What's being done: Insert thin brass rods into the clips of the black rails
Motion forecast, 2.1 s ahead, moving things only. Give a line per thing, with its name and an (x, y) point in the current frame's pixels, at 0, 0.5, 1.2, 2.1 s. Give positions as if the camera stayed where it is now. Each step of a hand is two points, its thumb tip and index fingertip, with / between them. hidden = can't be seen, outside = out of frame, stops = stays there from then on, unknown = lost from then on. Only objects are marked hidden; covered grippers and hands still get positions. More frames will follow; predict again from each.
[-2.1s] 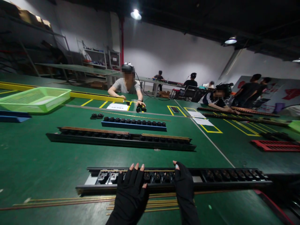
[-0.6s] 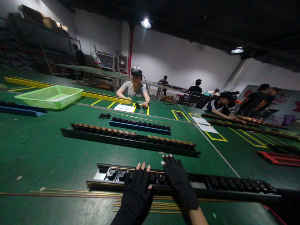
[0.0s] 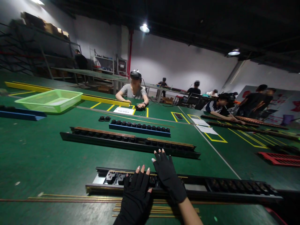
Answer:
right hand: (155, 162)/(154, 152) (154, 163)/(154, 155) (146, 165)/(144, 159) (151, 165)/(149, 160)

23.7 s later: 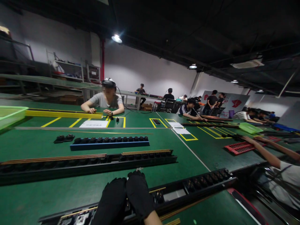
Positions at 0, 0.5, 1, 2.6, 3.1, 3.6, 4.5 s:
left hand: (123, 191)/(127, 190) (114, 184)/(120, 177) (115, 186)/(119, 179) (85, 192)/(97, 177) (90, 192)/(96, 185) (90, 190)/(99, 179) (108, 191)/(112, 188)
right hand: (130, 183)/(128, 185) (128, 184)/(123, 185) (127, 187)/(121, 187) (131, 180)/(127, 184) unknown

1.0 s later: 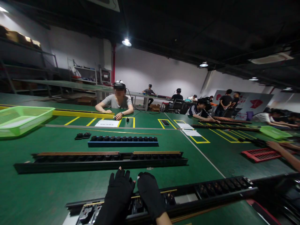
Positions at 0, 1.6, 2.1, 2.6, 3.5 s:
left hand: (128, 182)/(131, 177) (102, 185)/(112, 173) (106, 186)/(110, 179) (106, 184)/(113, 174) (122, 186)/(125, 184)
right hand: (139, 184)/(134, 185) (142, 179)/(139, 182) unknown

